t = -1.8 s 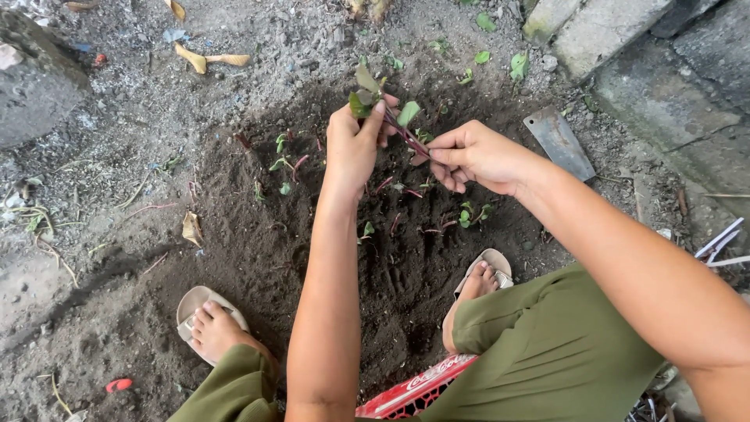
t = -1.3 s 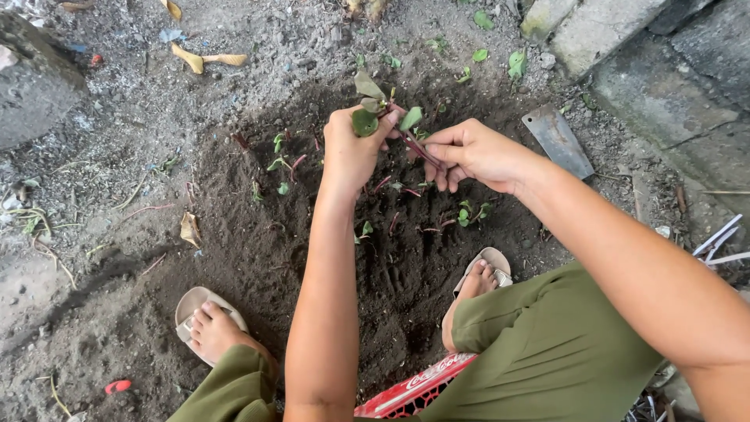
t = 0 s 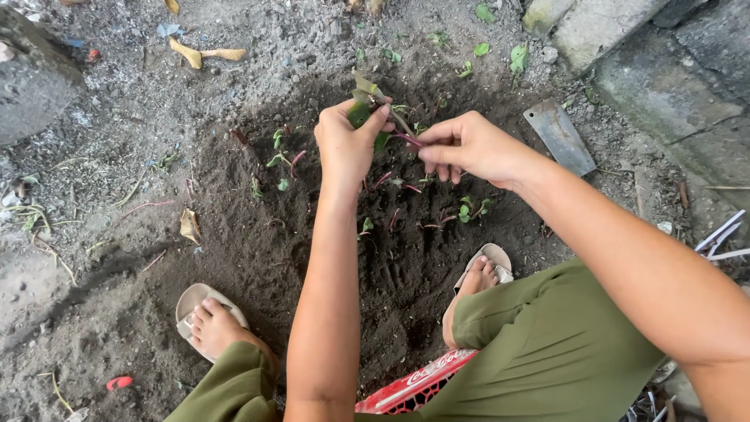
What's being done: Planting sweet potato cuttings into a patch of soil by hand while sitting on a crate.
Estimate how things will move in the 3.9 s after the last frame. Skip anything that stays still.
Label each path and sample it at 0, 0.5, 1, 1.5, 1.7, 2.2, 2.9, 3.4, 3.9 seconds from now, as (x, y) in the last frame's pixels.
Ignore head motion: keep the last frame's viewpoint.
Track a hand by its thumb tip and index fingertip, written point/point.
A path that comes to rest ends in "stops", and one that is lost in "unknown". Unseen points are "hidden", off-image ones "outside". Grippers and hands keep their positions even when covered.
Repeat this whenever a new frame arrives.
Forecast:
leafy sweet potato cuttings bunch: (387, 115) (394, 115) (406, 94) (399, 113) (399, 111) (392, 116) (433, 74) (414, 115) (434, 118)
left hand: (388, 108)/(386, 102) (382, 107)/(383, 88) (404, 123)/(395, 110) (412, 120)/(408, 113) (419, 122)/(414, 113) (417, 121)/(411, 119) (371, 122)/(366, 123) (434, 134)/(431, 131) (462, 133)/(454, 131)
right hand: (422, 148)/(414, 156) (431, 143)/(422, 152) (438, 126)/(431, 135) (431, 144)/(429, 138) (433, 138)/(437, 130) (426, 151)/(430, 142) (453, 132)/(451, 127) (446, 155)/(447, 154) (466, 160)/(459, 154)

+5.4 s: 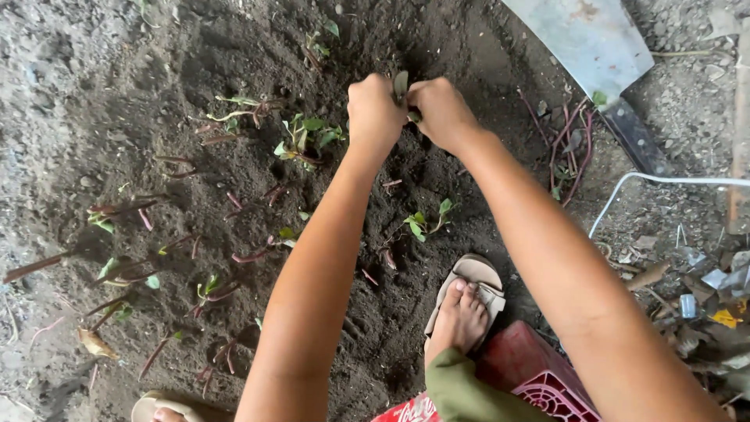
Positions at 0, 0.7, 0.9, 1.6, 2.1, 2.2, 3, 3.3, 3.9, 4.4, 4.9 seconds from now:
leafy sweet potato cuttings bunch: (401, 94) (403, 109) (407, 109) (411, 110) (408, 112) (411, 115) (401, 122) stops
left hand: (396, 99)/(393, 114) (395, 115)/(390, 124) (398, 122)/(391, 126) (405, 128)/(400, 118) (383, 139)/(384, 125) (381, 138)/(389, 128) (401, 170)/(394, 158) (395, 200)/(393, 189) (397, 270)/(400, 260) (406, 270)/(407, 260) (425, 251)/(423, 243)
right hand: (424, 116)/(411, 119) (421, 131)/(409, 130) (465, 134)/(456, 97) (451, 118)/(432, 98) (450, 141)/(449, 94) (437, 156)/(445, 106) (468, 189)/(464, 175) (470, 194)/(472, 182) (501, 145)/(495, 138) (443, 185)/(432, 172) (453, 184)/(436, 170)

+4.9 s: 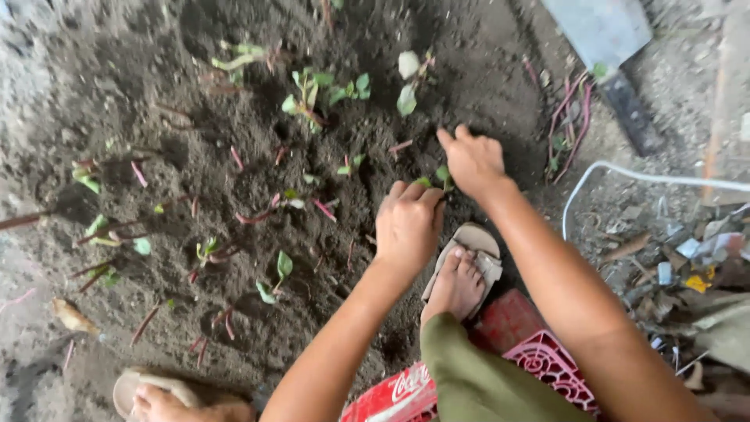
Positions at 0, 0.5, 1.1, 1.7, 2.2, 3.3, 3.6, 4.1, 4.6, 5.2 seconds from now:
bare purple stem with pale tip: hidden hidden hidden hidden hidden (567, 111) (587, 105) (585, 108) (525, 120) (474, 109)
left hand: (437, 206)/(436, 198) (438, 182)/(441, 174) (428, 178)/(434, 171) (435, 166)/(439, 159) (460, 163)/(462, 115) (470, 172)/(469, 158) (467, 162)/(469, 153) (472, 154)/(477, 140) (518, 150)/(510, 160) (468, 149)/(481, 133)
right hand: (458, 148)/(441, 137) (459, 152)/(440, 133) (458, 155)/(443, 136) (462, 158)/(445, 139) (507, 152)/(498, 133) (554, 144)/(570, 138) (599, 126)/(609, 123) (626, 119)/(621, 109) (580, 103)/(567, 110) (552, 127)/(561, 121)

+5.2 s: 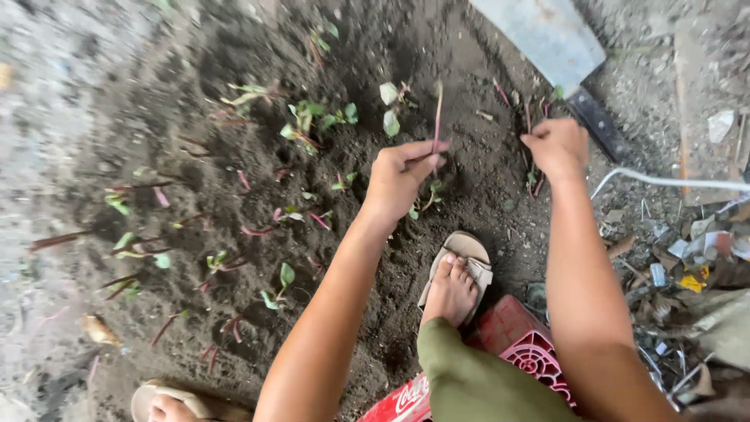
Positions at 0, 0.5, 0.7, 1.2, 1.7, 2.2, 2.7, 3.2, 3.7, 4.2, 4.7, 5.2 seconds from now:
bare purple stem with pale tip: (437, 124) (346, 205) (258, 351) (82, 378) (220, 312) (353, 234) (390, 165) (400, 192) (435, 217) (413, 197) (425, 254) (395, 252)
short purple stem cutting: (529, 120) (363, 285) (264, 343) (116, 381) (256, 349) hidden hidden hidden hidden hidden hidden hidden
curved purple stem cutting: hidden hidden hidden hidden hidden hidden (506, 92) (542, 161) (577, 172) (503, 160) stops
thin dark stem cutting: hidden hidden hidden hidden hidden hidden hidden hidden hidden (545, 114) (534, 160) (544, 130)
left hand: (436, 158)/(446, 143) (343, 259)/(361, 233) (248, 388)/(276, 332) outside/(174, 381) (234, 359)/(264, 335) (345, 277)/(364, 263) (385, 201)/(399, 193) (406, 244)/(413, 223) (439, 266)/(446, 247) (419, 240)/(421, 225) (434, 298)/(442, 282) (412, 299)/(412, 279)
right hand: (526, 139)/(534, 134) (400, 267)/(391, 266) (272, 334)/(299, 334) outside/(127, 416) (251, 335)/(242, 329) (561, 124)/(549, 139) (502, 99)/(511, 95) (575, 88)/(559, 63) (560, 134)/(551, 118) (533, 141)/(534, 135) (530, 187)/(520, 178) (530, 180)/(544, 179)

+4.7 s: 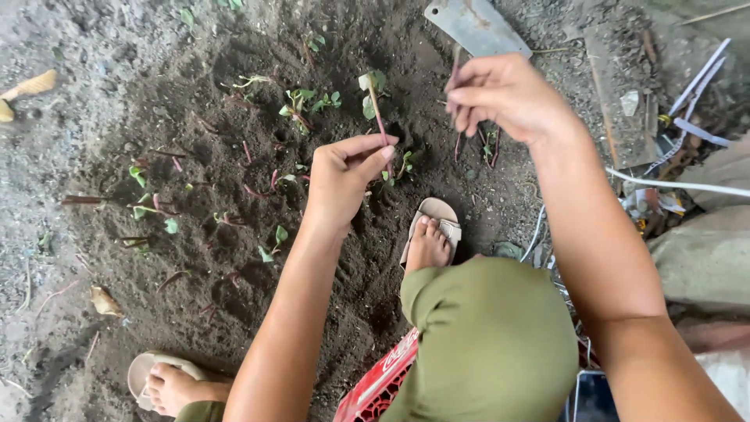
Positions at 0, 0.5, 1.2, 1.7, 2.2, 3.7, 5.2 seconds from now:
bare purple stem with pale tip: (379, 117) (361, 132) (351, 148) (217, 120) (82, 181) (168, 187) (139, 191)
small leafy sweet potato cutting: (490, 145) (490, 145) (489, 141) (241, 86) (37, 223) (154, 195) (112, 230)
thin dark stem cutting: (455, 73) (488, 103) (488, 103) hidden hidden hidden hidden
left hand: (388, 154)/(393, 142) (375, 168)/(375, 157) (369, 183)/(369, 173) (261, 165)/(260, 146) (129, 212)/(121, 192) (183, 204)/(183, 196) (168, 204)/(159, 187)
right hand: (455, 94)/(450, 91) (489, 157)/(500, 155) (490, 159)/(490, 160) (290, 128)/(274, 107) (161, 214)/(144, 201) (245, 189)/(245, 192) (203, 227)/(202, 240)

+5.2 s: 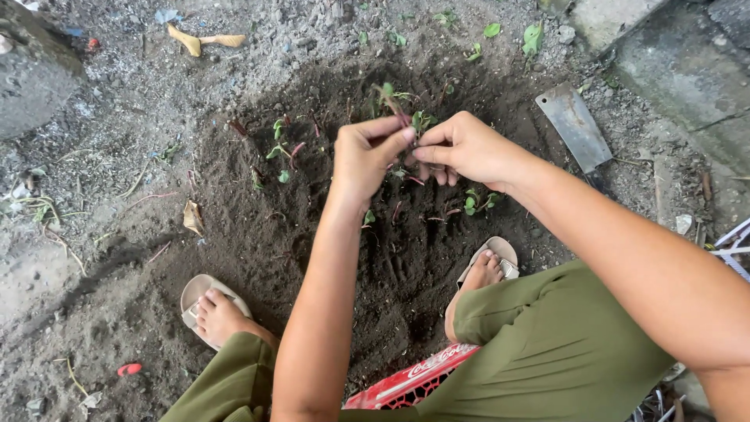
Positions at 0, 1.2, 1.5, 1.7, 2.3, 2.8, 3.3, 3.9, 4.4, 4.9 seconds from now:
bare purple stem with pale tip: (398, 114) (401, 115) (428, 79) (415, 83) (381, 95) (399, 94) (385, 99) (489, 95) (509, 129) (493, 170)
small leafy sweet potato cutting: (408, 122) (398, 108) (384, 104) (399, 109) (391, 113) (398, 118) (390, 121) (489, 112) (518, 137) (494, 166)
left hand: (415, 129)/(408, 118) (413, 125)/(412, 116) (404, 129)/(407, 118) (412, 131)/(394, 111) (412, 125)/(404, 119) (414, 129)/(407, 121) (408, 131)/(402, 127) (501, 128)/(499, 126) (524, 136)/(519, 130) (488, 173)/(489, 174)
right hand: (417, 156)/(409, 166) (421, 151)/(416, 142) (428, 126)/(427, 118) (425, 130)/(425, 120) (418, 134)/(420, 126) (420, 145)/(420, 135) (415, 150)/(413, 138) (494, 143)/(491, 147) (519, 154)/(521, 153) (495, 176)/(497, 181)

